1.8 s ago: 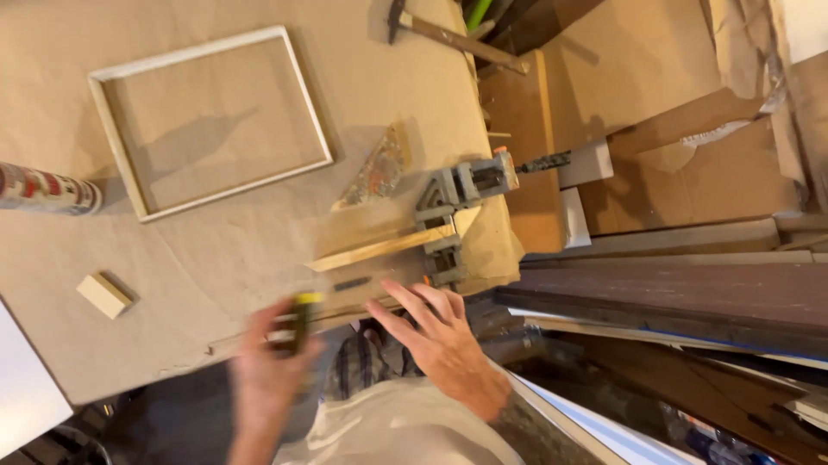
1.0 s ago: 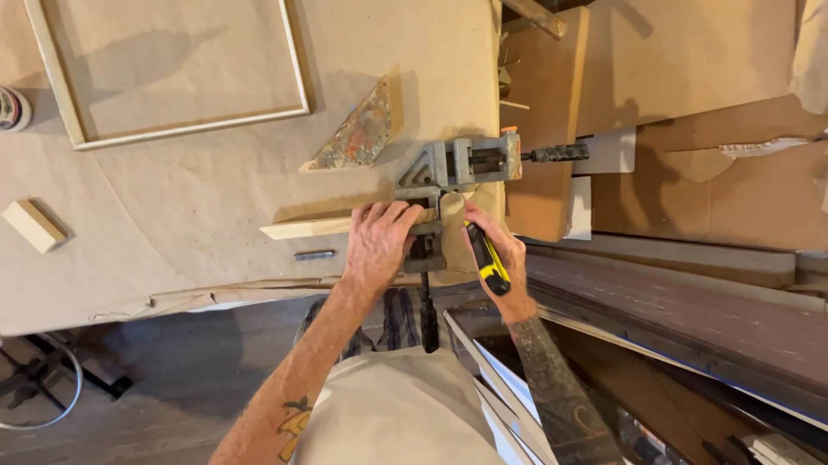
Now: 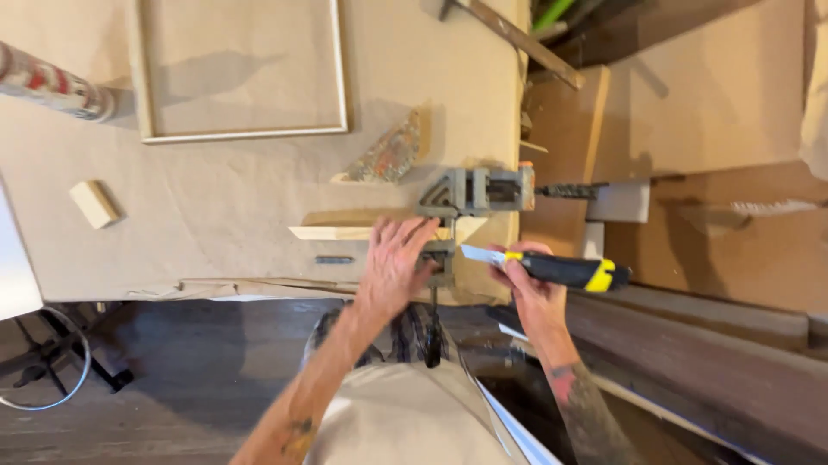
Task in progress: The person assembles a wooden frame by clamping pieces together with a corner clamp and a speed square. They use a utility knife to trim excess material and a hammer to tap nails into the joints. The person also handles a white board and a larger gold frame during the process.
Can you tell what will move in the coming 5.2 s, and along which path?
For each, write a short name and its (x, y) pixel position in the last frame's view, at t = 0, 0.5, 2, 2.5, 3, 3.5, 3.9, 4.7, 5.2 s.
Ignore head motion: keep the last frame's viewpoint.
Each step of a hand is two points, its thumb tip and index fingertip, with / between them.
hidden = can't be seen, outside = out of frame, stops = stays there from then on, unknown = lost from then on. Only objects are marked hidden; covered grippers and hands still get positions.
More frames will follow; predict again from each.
yellow and black utility knife: (554, 269) (420, 271) hidden (119, 258) stops
small light wooden frame: (241, 49) (241, 49) (241, 49) (241, 49) (241, 49) (241, 49) (241, 49) (254, 67) (264, 36)
white board with brown back: (15, 261) (15, 261) outside outside (203, 34) (192, 11) (195, 17) (229, 48) (240, 14)
left hand: (433, 267)/(437, 227) (298, 341)/(312, 347) outside outside (164, 99)/(135, 66) (175, 102)/(141, 62) (175, 106)/(144, 65) (193, 106)/(152, 84) (181, 66)/(160, 44)
right hand: (499, 259)/(506, 246) (378, 294)/(377, 279) outside (330, 138)/(331, 109) (343, 58)/(355, 44) (316, 47)/(323, 28) (314, 62)/(323, 43) (332, 84)/(350, 65) (351, 45)/(367, 32)

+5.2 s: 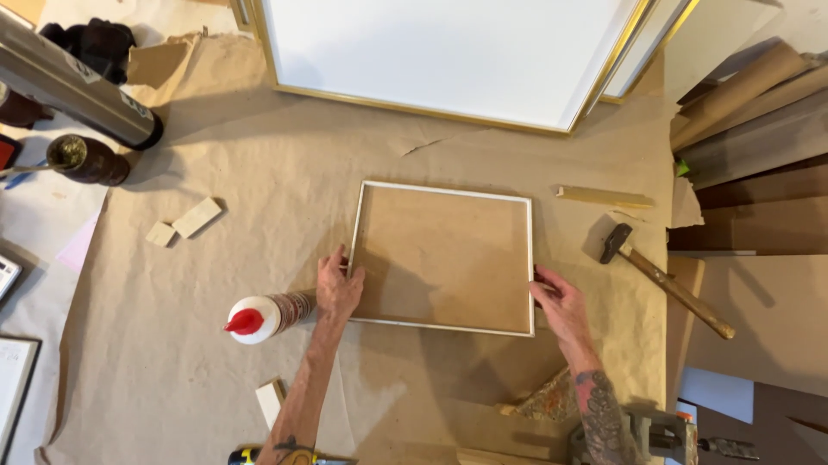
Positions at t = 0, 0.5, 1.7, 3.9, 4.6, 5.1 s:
yellow and black utility knife: (272, 457) (272, 457) (272, 457) (272, 457) (272, 457) outside
small light wooden frame: (444, 258) (467, 126) (464, 44) hidden hidden hidden
white board with brown back: (444, 258) (467, 125) (464, 43) hidden hidden hidden
left hand: (360, 269)/(343, 245) (364, 142)/(357, 125) (373, 60)/(366, 38) outside outside outside
right hand: (531, 288)/(539, 270) (541, 174)/(569, 154) (538, 94)/(562, 68) outside outside outside

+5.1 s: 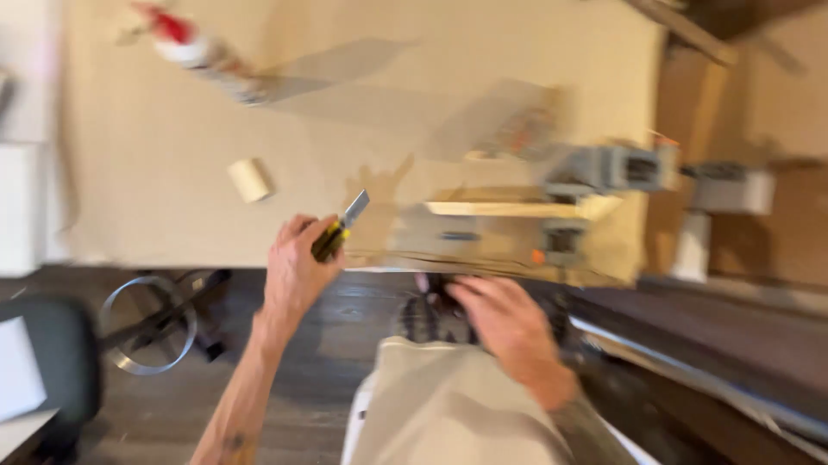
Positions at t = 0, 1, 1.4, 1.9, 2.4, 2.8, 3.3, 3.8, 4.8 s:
yellow and black utility knife: (336, 232) (667, 222) (648, 245) (651, 234) (670, 224) (652, 228) (697, 237) (584, 297) (370, 244)
left hand: (343, 256)/(341, 226) (551, 228)/(560, 196) (552, 225)/(560, 197) (552, 223)/(558, 197) (550, 227)/(557, 200) (549, 226)/(557, 197) (607, 248)/(590, 217) (463, 303)/(470, 308) (347, 359)/(345, 390)
right hand: (470, 301)/(453, 288) (617, 214)/(623, 200) (616, 218)/(619, 205) (602, 227)/(603, 211) (607, 219)/(612, 203) (601, 222)/(599, 205) (638, 233)/(631, 226) (540, 286)/(532, 271) (353, 254)/(348, 240)

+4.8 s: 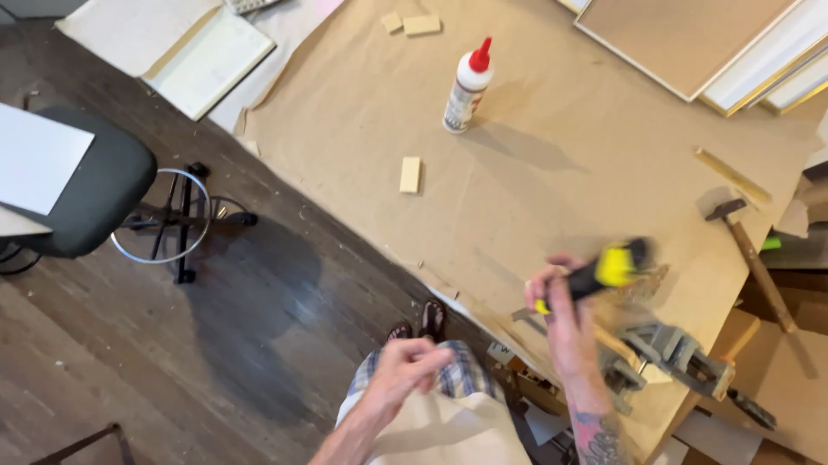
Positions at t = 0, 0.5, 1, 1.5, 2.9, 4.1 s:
yellow and black utility knife: (585, 279) (440, 234) (451, 220) stops
left hand: (453, 353)/(433, 377) (398, 258)/(407, 272) (376, 216)/(396, 230) (435, 269)/(457, 234) (286, 396)/(287, 377) (345, 297)/(310, 276)
right hand: (556, 278)/(548, 266) (456, 234)/(431, 226) (426, 240)/(417, 230) unknown

